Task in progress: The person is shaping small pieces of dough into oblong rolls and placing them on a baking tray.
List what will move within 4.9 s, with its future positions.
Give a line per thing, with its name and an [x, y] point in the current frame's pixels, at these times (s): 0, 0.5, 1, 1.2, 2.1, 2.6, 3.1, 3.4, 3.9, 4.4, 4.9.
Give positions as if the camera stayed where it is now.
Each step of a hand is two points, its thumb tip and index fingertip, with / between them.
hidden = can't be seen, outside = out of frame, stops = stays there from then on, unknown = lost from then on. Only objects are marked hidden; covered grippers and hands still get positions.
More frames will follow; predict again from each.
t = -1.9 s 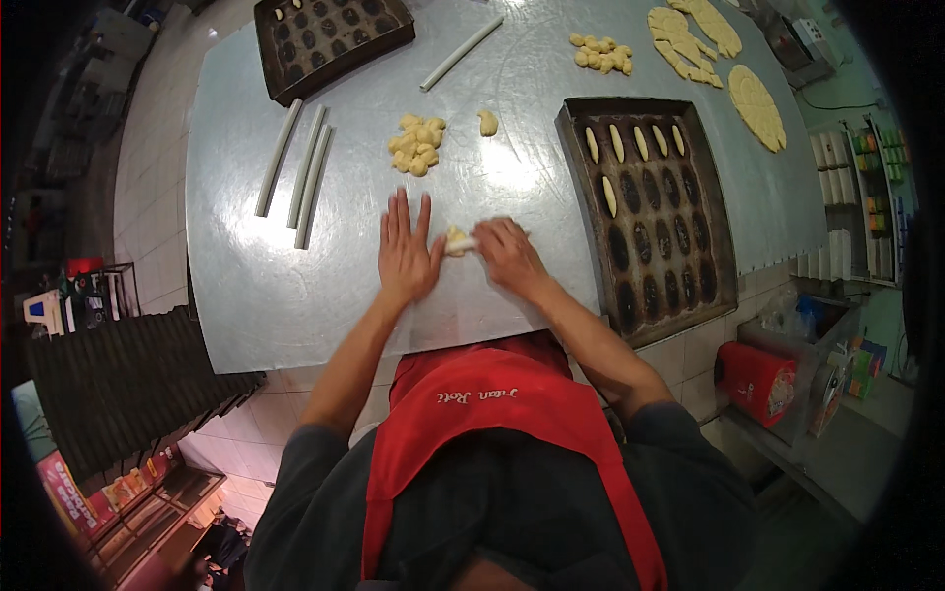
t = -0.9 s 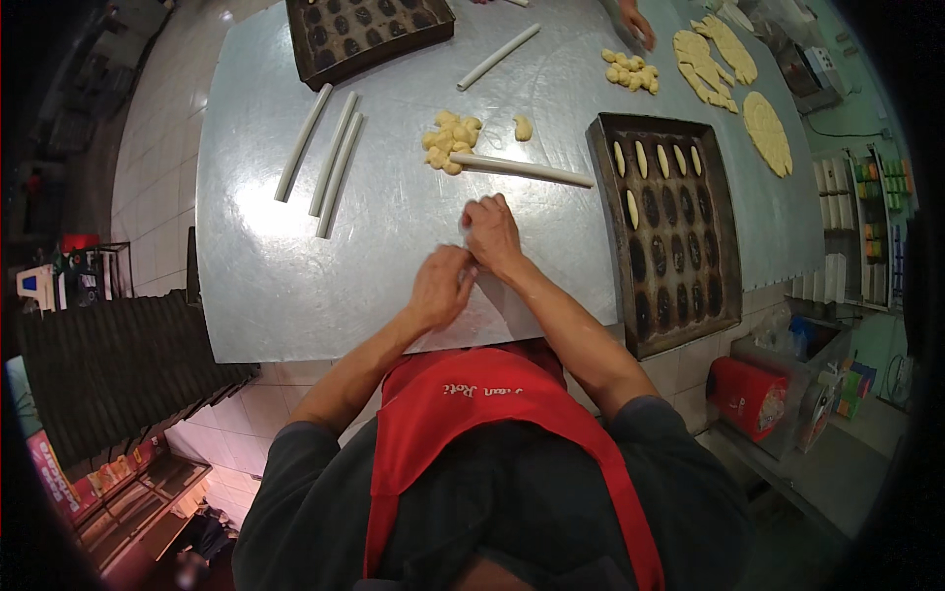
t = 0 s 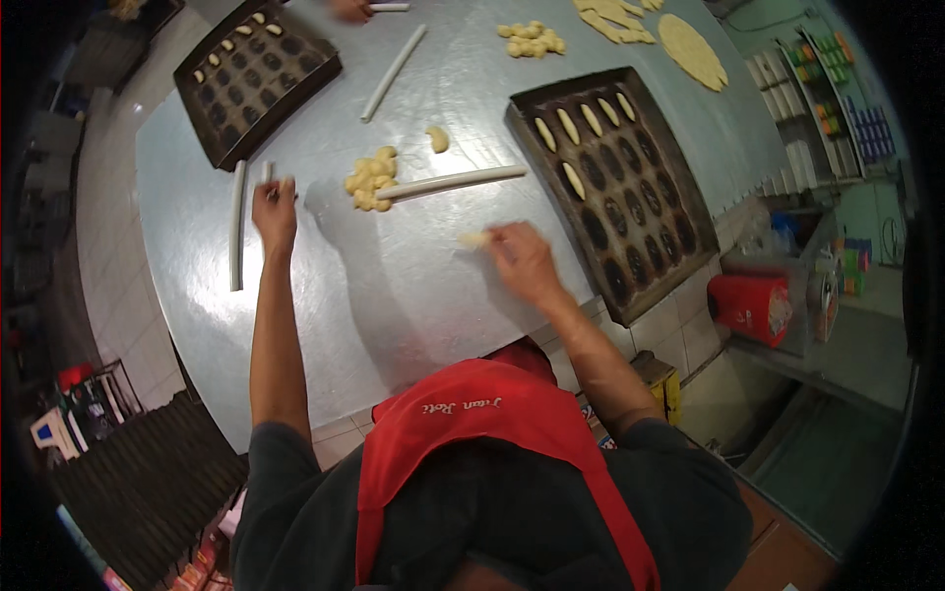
white rolling pin: [450, 180] [437, 187] [432, 263] [448, 289] [439, 182] [439, 182] [439, 182] [432, 187] [441, 254] [471, 188] [471, 188]
small dough piece: [475, 239] [598, 180] stops
small dough piece: [286, 186] [421, 278] [430, 295] [433, 297] [428, 294] [425, 293] [620, 162] [618, 175] stops
small dough piece: hidden hidden hidden hidden hidden [275, 187] [331, 289] [430, 266] [434, 266] [440, 277] [439, 287]
left hand: [289, 182]/[277, 180] [409, 277]/[392, 257] [402, 246]/[380, 211] [421, 286]/[403, 252] [340, 253]/[330, 238] [305, 189]/[293, 179] [335, 289]/[329, 288] [420, 269]/[412, 253] [405, 243]/[380, 206] [442, 280]/[425, 246] [390, 280]/[382, 263]
right hand: [496, 245]/[496, 234] [495, 187]/[494, 159] [440, 255]/[426, 233] [455, 283]/[450, 260] [417, 314]/[412, 272] [450, 301]/[448, 281] [618, 158]/[628, 148] [453, 183]/[448, 155] [443, 249]/[436, 225] [455, 263]/[442, 243] [429, 293]/[423, 253]

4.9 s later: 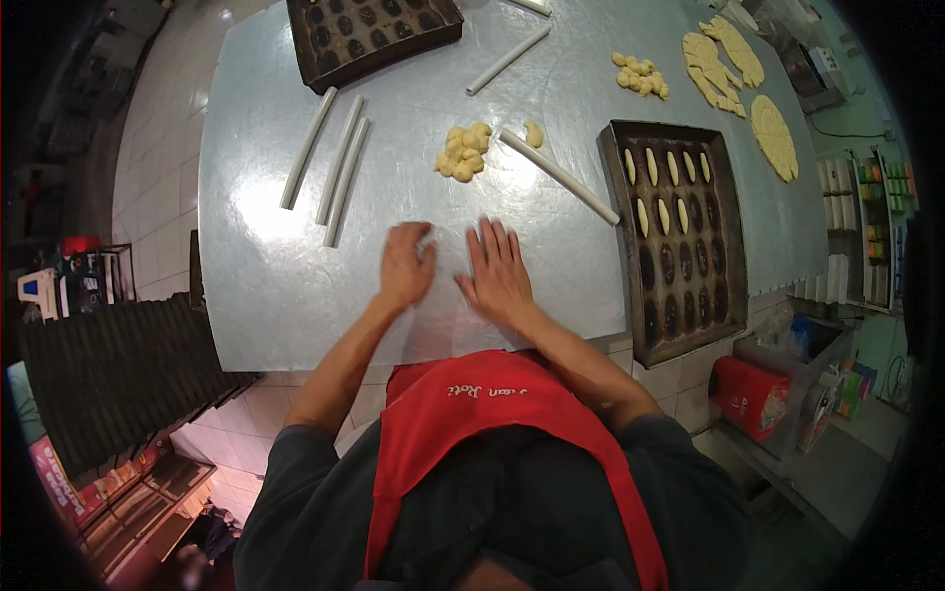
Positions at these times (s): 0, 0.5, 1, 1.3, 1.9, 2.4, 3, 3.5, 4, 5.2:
white rolling pin: [561, 174] [561, 174] [561, 174] [561, 174] [507, 241] [543, 168] [543, 168] [543, 168] [543, 168] [489, 278]
small dough piece: [483, 263] [481, 273] [723, 171] [692, 204] stops
small dough piece: hidden [431, 181] [347, 290] [406, 274] [481, 249] [480, 262] [487, 270] [493, 276] [734, 181] [702, 201]
small dough piece: hidden hidden hidden hidden hidden hidden hidden [441, 225] [390, 266] [479, 268]
left hand: [431, 245]/[429, 226] [439, 186]/[432, 173] [348, 277]/[343, 274] [416, 277]/[407, 258] [461, 226]/[449, 183] [480, 273]/[478, 237] [415, 220]/[408, 206] [435, 218]/[427, 203] [401, 267]/[395, 256] [464, 287]/[468, 251]
right hand: [464, 270]/[471, 229] [475, 285]/[482, 258] [695, 187]/[713, 184] [600, 192]/[607, 175] [491, 237]/[490, 214] [493, 263]/[490, 239] [447, 277]/[462, 240] [499, 286]/[501, 271] [709, 189]/[717, 183] [500, 283]/[506, 265]

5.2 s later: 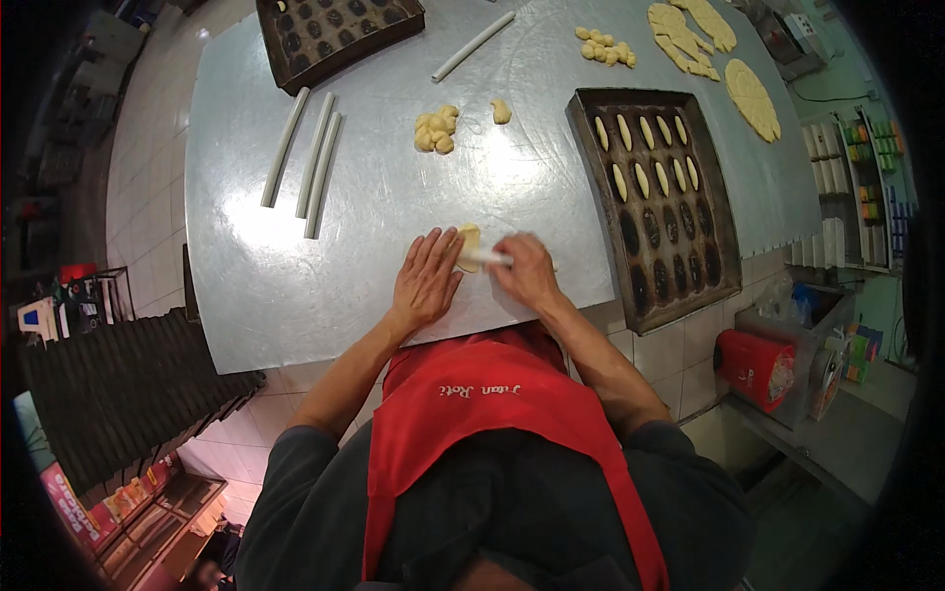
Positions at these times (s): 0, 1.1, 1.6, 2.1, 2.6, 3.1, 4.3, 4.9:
white rolling pin: [480, 256] [521, 169] [521, 169] [500, 158] [477, 215] [526, 133] [526, 133] [540, 143]
small dough piece: [470, 247] hidden [637, 195] [626, 226] stops
small dough piece: hidden [427, 126] [360, 132] [464, 231] [463, 223] [467, 234] [494, 239] [647, 222]
small dough piece: hidden hidden hidden hidden hidden hidden [358, 230] [445, 227]
left hand: [456, 269]/[457, 231] [433, 128]/[426, 116] [365, 127]/[357, 122] [461, 240]/[460, 202] [438, 202]/[429, 161] [463, 246]/[458, 212] [359, 228]/[353, 222] [450, 230]/[440, 218]
right hand: [493, 263]/[497, 244] [435, 265]/[443, 227] [632, 217]/[643, 209] [501, 181]/[514, 158] [481, 222]/[481, 199] [485, 233]/[474, 212] [511, 249]/[509, 234] [543, 171]/[556, 150]

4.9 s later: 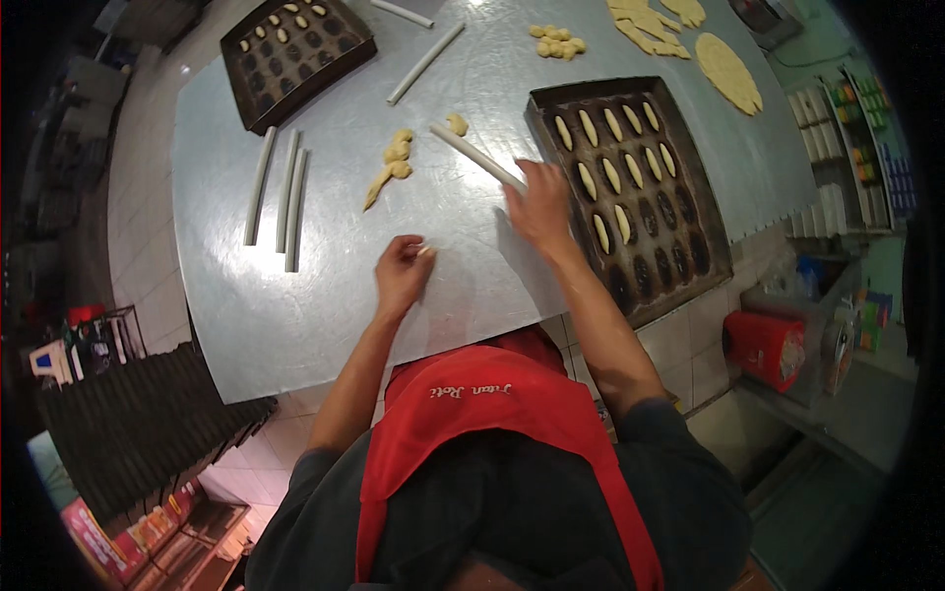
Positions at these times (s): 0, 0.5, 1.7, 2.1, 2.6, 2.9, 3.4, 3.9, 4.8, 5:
white rolling pin: [492, 165] [455, 261] [500, 219] stops
small dough piece: [424, 251] [443, 255] [448, 265] [448, 265] [444, 264] [442, 263] [439, 261] [431, 269] [453, 273] [546, 215]
small dough piece: hidden hidden [354, 289] [370, 275] [393, 255] [416, 259] [368, 256] [368, 256] [386, 276] [371, 276]
small dough piece: hidden hidden [338, 286] [329, 281] [315, 274] stops
left hand: [428, 254]/[418, 242] [427, 256]/[416, 217] [344, 279]/[348, 284] [340, 268]/[344, 279] [382, 242]/[398, 241] [401, 235]/[406, 253] [430, 255]/[431, 229] [427, 292]/[432, 270] [390, 278]/[384, 266] [377, 281]/[368, 269]
right hand: [513, 186]/[523, 163] [465, 261]/[457, 243] [467, 231]/[475, 206] [415, 240]/[418, 235] [390, 241]/[389, 234] [410, 268]/[408, 266] [446, 243]/[444, 238] [446, 252]/[446, 250] [473, 276]/[472, 263] [557, 223]/[570, 209]

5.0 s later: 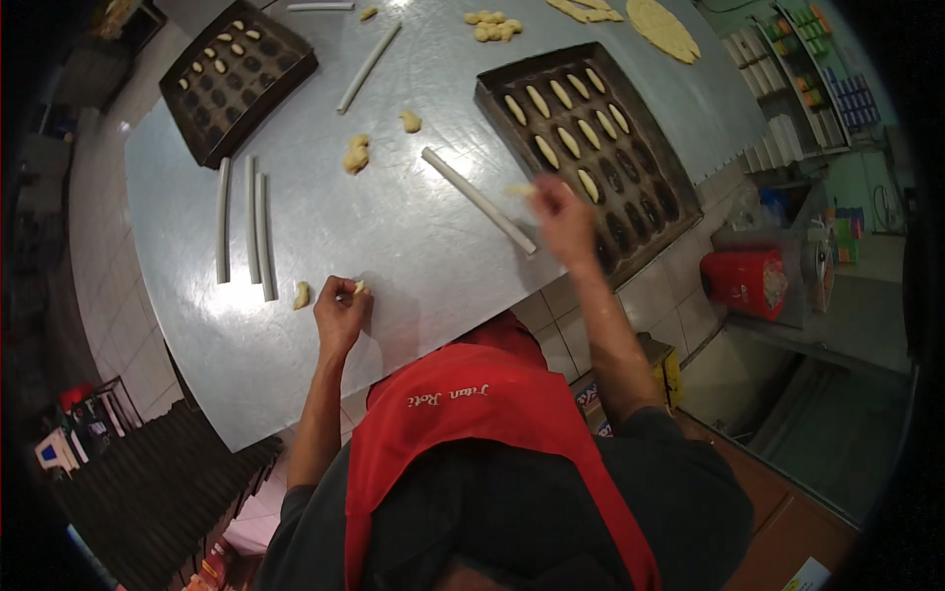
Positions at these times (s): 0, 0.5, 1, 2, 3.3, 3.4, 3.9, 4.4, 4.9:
white rolling pin: [478, 198] [477, 197] [444, 226] [459, 136] [459, 136] [453, 130] [444, 226] [441, 236] [470, 171]
small dough piece: [523, 191] [620, 178] stops
small dough piece: [359, 288] [421, 255] [425, 246] hidden hidden [636, 171] stops
small dough piece: [301, 295] [301, 295] [301, 295] [301, 295] [397, 245] [419, 233] [423, 237] [430, 259] [421, 267]
left hand: [365, 292]/[353, 282] [413, 257]/[394, 237] [400, 223]/[376, 186] [376, 298]/[355, 279] [396, 257]/[386, 245] [416, 245]/[400, 226] [404, 235]/[385, 198] [434, 289]/[430, 253] [425, 302]/[429, 272]
right hand: [534, 196]/[543, 180] [491, 200]/[495, 177] [432, 232]/[426, 208] [420, 279]/[414, 244] [528, 156]/[533, 133] [456, 154]/[463, 132] [443, 229]/[432, 209] [471, 251]/[466, 227] [436, 255]/[418, 231]

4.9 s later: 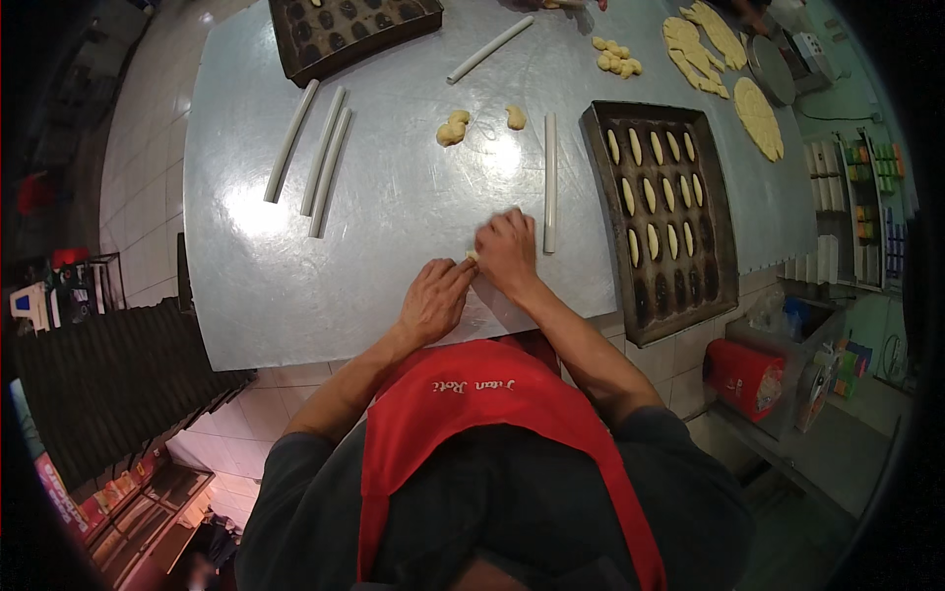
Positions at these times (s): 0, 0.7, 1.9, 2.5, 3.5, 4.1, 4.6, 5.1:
white rolling pin: [549, 182] [549, 182] [549, 182] [549, 182] [558, 182] [509, 271] [537, 194] [537, 194]
small dough piece: [472, 257] hidden hidden [708, 243] stops
small dough piece: hidden [452, 142] [426, 222] [470, 280] hidden [490, 256] [490, 261] hidden
small dough piece: hidden [457, 131] [436, 223] [515, 311] [451, 183] stops
left hand: [459, 291]/[473, 264] [452, 154]/[443, 141] [417, 220]/[428, 208] [422, 226]/[410, 218] [491, 265]/[491, 238] [477, 275]/[475, 235] [488, 300]/[486, 269] [409, 215]/[405, 198]
right hand: [482, 250]/[474, 222] [441, 232]/[461, 191] [663, 222]/[679, 210] [473, 283]/[469, 295] [545, 190]/[565, 171] [508, 274]/[511, 250] [505, 279]/[496, 262] [452, 260]/[468, 218]

